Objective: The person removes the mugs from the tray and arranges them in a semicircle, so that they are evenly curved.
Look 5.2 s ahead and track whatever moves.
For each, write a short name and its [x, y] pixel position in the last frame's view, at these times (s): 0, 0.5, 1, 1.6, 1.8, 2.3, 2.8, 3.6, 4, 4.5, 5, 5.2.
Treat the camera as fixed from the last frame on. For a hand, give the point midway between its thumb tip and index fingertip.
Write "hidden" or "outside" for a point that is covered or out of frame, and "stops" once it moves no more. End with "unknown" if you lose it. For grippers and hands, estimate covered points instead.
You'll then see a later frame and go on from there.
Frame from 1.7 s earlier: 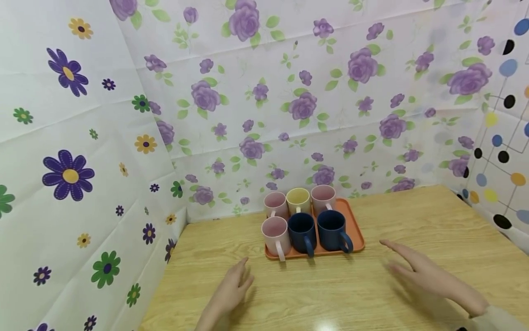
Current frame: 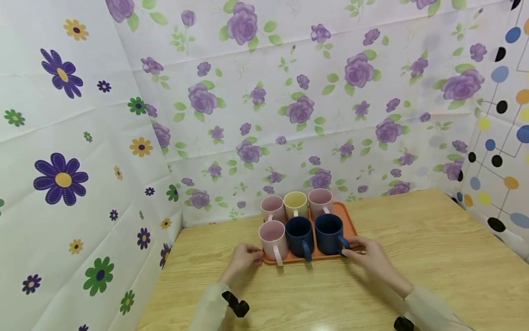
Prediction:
dark blue mug: [329, 234] [329, 234] [335, 231] [320, 252] [307, 272] [275, 313] [252, 326] hidden hidden hidden hidden hidden
right hand: [338, 243] [335, 243] [342, 240] [336, 259] [327, 275] [298, 309] outside outside outside [286, 263] [299, 251] [301, 252]

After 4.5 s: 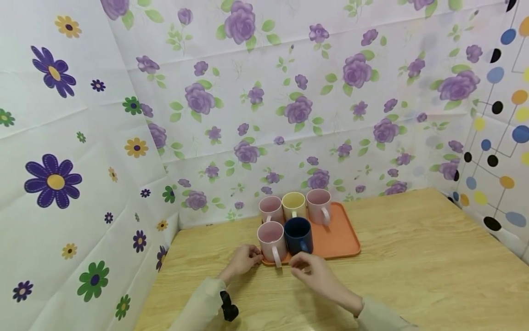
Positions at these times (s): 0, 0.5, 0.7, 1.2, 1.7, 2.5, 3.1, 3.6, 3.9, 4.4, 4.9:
dark blue mug: [298, 235] [298, 236] [298, 236] [303, 236] [304, 228] [283, 249] [273, 283] [270, 296] [265, 303] stops
right hand: [285, 265] [298, 252] [300, 253] [309, 249] [313, 240] [304, 256] [294, 286] [290, 301] [287, 302] [284, 303] [281, 272]

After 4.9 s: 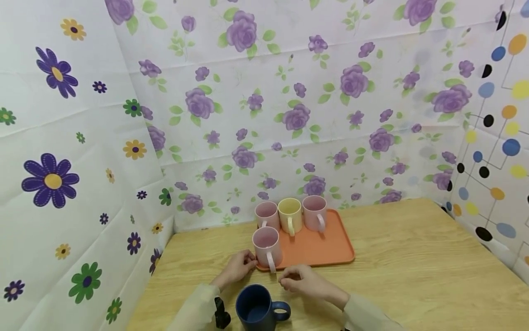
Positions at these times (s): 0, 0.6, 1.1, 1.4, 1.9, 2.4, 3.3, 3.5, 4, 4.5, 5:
pink mug: [267, 246] [267, 246] [273, 245] [280, 245] [281, 258] [289, 276] stops
right hand: [276, 278] [269, 267] [280, 257] [283, 254] [292, 267] [303, 283] [311, 283] [314, 269] [321, 239] [318, 224] [320, 227]

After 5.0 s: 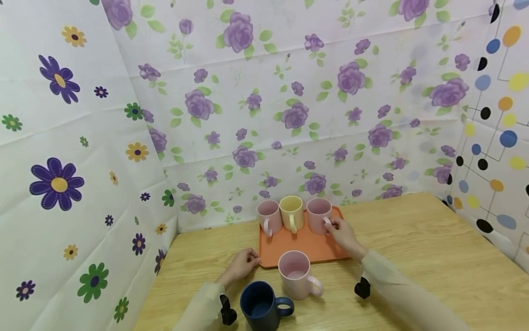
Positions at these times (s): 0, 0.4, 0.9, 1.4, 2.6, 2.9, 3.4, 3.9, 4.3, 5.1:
pink mug: [319, 215] [322, 218] [333, 236] [342, 265] [346, 271] stops
right hand: [321, 224] [327, 226] [342, 244] [356, 269] [363, 282] [364, 277] [342, 239] [302, 205] [292, 213] [287, 217]

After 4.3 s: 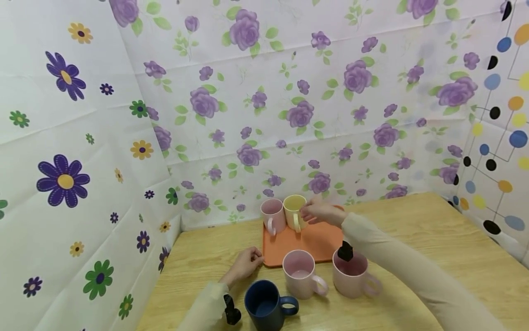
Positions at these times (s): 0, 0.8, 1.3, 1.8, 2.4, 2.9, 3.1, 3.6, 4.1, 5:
yellow mug: [295, 211] [296, 211] [302, 214] [306, 219] [308, 198] [332, 201] [345, 208] [376, 228] [399, 247] [408, 277]
right hand: [297, 212] [291, 216] [308, 215] [312, 218] [316, 203] [342, 209] [355, 215] [389, 234] [413, 257] [423, 284]

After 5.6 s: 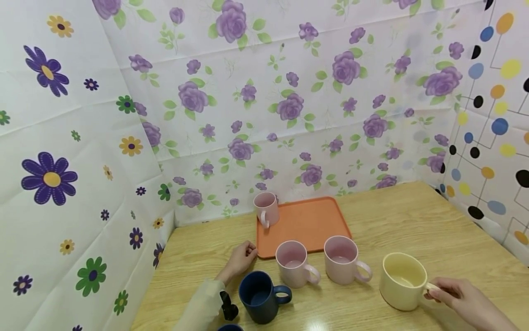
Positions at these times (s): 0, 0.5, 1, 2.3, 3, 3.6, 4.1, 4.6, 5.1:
yellow mug: [403, 280] [394, 285] [385, 290] stops

